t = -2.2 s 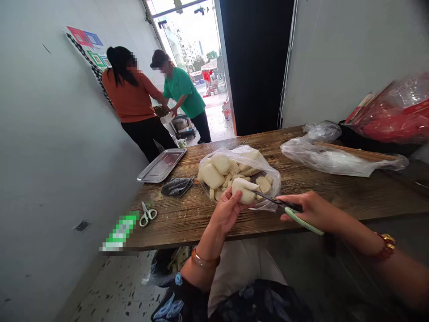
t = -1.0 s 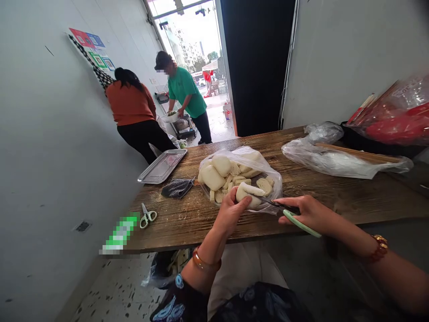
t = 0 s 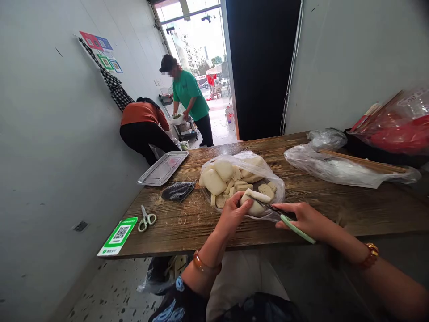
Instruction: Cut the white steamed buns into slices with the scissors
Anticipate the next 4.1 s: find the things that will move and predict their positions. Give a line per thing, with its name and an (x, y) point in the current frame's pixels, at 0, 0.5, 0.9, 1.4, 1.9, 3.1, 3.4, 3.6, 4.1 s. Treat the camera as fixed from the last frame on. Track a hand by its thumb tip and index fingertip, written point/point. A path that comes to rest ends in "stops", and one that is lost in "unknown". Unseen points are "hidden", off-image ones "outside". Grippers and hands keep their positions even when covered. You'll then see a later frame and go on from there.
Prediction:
scissors with green and black handles: (282, 215) (280, 214) (285, 216) (283, 208) (294, 219) (290, 221) stops
white steamed bun: (253, 203) (253, 200) (253, 202) (254, 201) (246, 193) (249, 197) (249, 198) (251, 197) (253, 199)
left hand: (253, 200)/(254, 198) (253, 199)/(253, 194) (253, 199)/(253, 195) (253, 197)/(253, 192) (246, 194)/(245, 187) (244, 198)/(248, 192) (249, 201)/(250, 192) (249, 201)/(251, 193) (253, 205)/(255, 197)
right hand: (275, 225)/(269, 207) (276, 227)/(268, 207) (281, 229)/(271, 208) (275, 214)/(270, 207) (288, 232)/(279, 205) (284, 231)/(277, 213) (287, 236)/(276, 208) (287, 242)/(274, 208) (283, 240)/(270, 209)

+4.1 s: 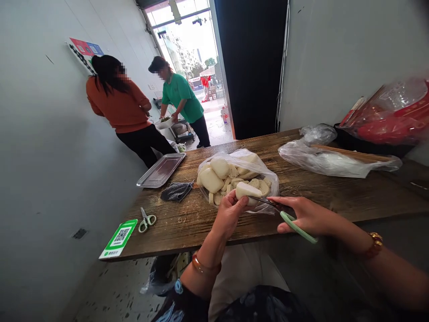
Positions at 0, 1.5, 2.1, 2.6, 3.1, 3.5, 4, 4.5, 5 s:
white steamed bun: (248, 193) (252, 197) (254, 196) (257, 196) (249, 193) (245, 187) (249, 189) (250, 190) (253, 188)
left hand: (249, 198)/(251, 191) (252, 197)/(254, 196) (248, 193)/(252, 192) (255, 193)/(255, 196) (245, 190)/(248, 190) (245, 189)/(245, 184) (248, 192)/(246, 186) stops
right hand: (278, 230)/(265, 202) (277, 227)/(267, 202) (279, 228)/(269, 203) (274, 220)/(266, 202) (274, 209)/(270, 201) (283, 220)/(276, 199) (282, 228)/(272, 201) (281, 229)/(271, 206) (281, 221)/(275, 207)

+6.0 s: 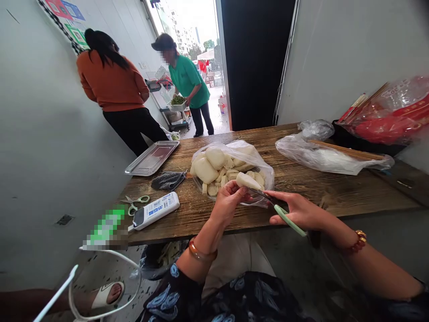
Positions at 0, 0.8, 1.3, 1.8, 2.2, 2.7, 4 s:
scissors with green and black handles: (276, 205) (277, 206) (272, 205) (270, 204) (269, 200) (270, 190) (292, 189)
left hand: (249, 188)/(247, 185) (244, 185)/(245, 184) (246, 186)/(247, 186) (246, 184)/(246, 187) (248, 184)/(247, 187) (242, 176)/(240, 178) (226, 168)/(215, 149)
right hand: (269, 220)/(261, 192) (271, 217)/(266, 197) (266, 217)/(259, 195) (264, 210)/(259, 199) (262, 210)/(259, 193) (261, 193)/(260, 195) (284, 190)/(280, 182)

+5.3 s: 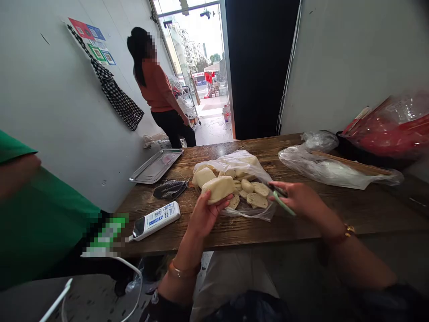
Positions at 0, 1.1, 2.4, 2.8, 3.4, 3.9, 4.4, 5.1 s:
scissors with green and black handles: (278, 197) (273, 203) (278, 218) (276, 216) (273, 216) (272, 214) (267, 210) (265, 209)
white steamed bun: (218, 189) (249, 218) (234, 201) (236, 204) (234, 204) (238, 205) stops
left hand: (211, 189)/(218, 183) (253, 237)/(244, 196) (236, 198)/(240, 190) (239, 201)/(242, 194) (236, 198)/(241, 194) (242, 202)/(244, 195) stops
right hand: (271, 198)/(269, 184) (256, 212)/(261, 192) (275, 233)/(266, 201) (271, 234)/(262, 202) (269, 225)/(262, 211) (269, 233)/(259, 202) (262, 220)/(256, 204) (260, 220)/(254, 203)

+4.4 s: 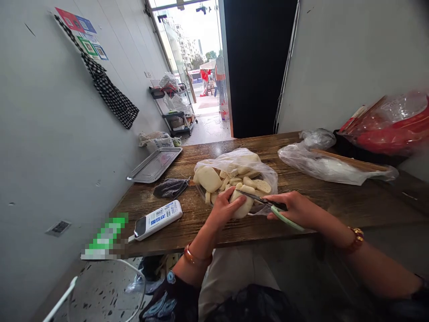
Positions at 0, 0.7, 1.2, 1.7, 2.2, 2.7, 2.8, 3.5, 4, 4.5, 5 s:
scissors with green and black handles: (271, 207) (269, 206) (279, 199) (283, 213) (282, 215) (280, 216) (279, 216) (279, 215) (278, 215) (275, 212) (273, 212)
white steamed bun: (242, 201) (243, 201) (232, 198) (236, 201) (241, 204) (237, 205) (238, 204) (242, 203) (241, 201) (247, 204) (242, 204)
left hand: (247, 198)/(247, 195) (248, 199)/(247, 195) (227, 188)/(234, 187) (238, 199)/(234, 183) (245, 205)/(239, 184) (242, 202)/(238, 185) (241, 202)/(239, 187) (245, 204)/(246, 195) (244, 202)/(242, 191) (251, 204)/(252, 196) (246, 201)/(245, 194)
right hand: (267, 217)/(260, 202) (265, 217)/(257, 200) (273, 208)/(271, 193) (281, 233)/(268, 199) (280, 236)/(264, 202) (275, 226)/(266, 212) (275, 226)/(266, 212) (277, 233)/(264, 204) (276, 232)/(265, 201) (272, 229)/(261, 202) (270, 224)/(261, 206)

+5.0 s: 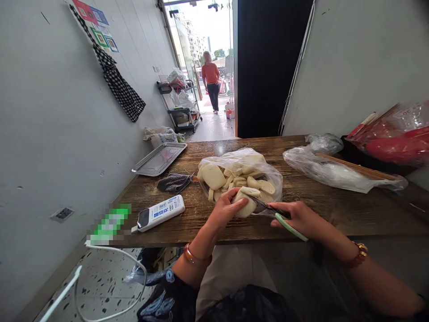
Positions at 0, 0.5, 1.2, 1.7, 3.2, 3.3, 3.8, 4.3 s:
scissors with green and black handles: (276, 213) (271, 208) (281, 208) (289, 214) (287, 216) (286, 216) (285, 216) (280, 216)
white steamed bun: (246, 202) (249, 200) (240, 195) (247, 196) (245, 200) (245, 199) (246, 199) (251, 203)
left hand: (250, 200)/(249, 192) (253, 201)/(252, 195) (237, 187)/(240, 184) (248, 200)/(249, 187) (251, 201)/(251, 191) (249, 200)/(250, 190) (246, 199)/(247, 192) (253, 205)/(254, 198)
right hand: (272, 224)/(264, 206) (267, 222)/(260, 199) (276, 219)/(269, 197) (285, 233)/(275, 198) (281, 226)/(272, 208) (281, 226)/(272, 211) (283, 236)/(271, 206) (277, 234)/(264, 204)

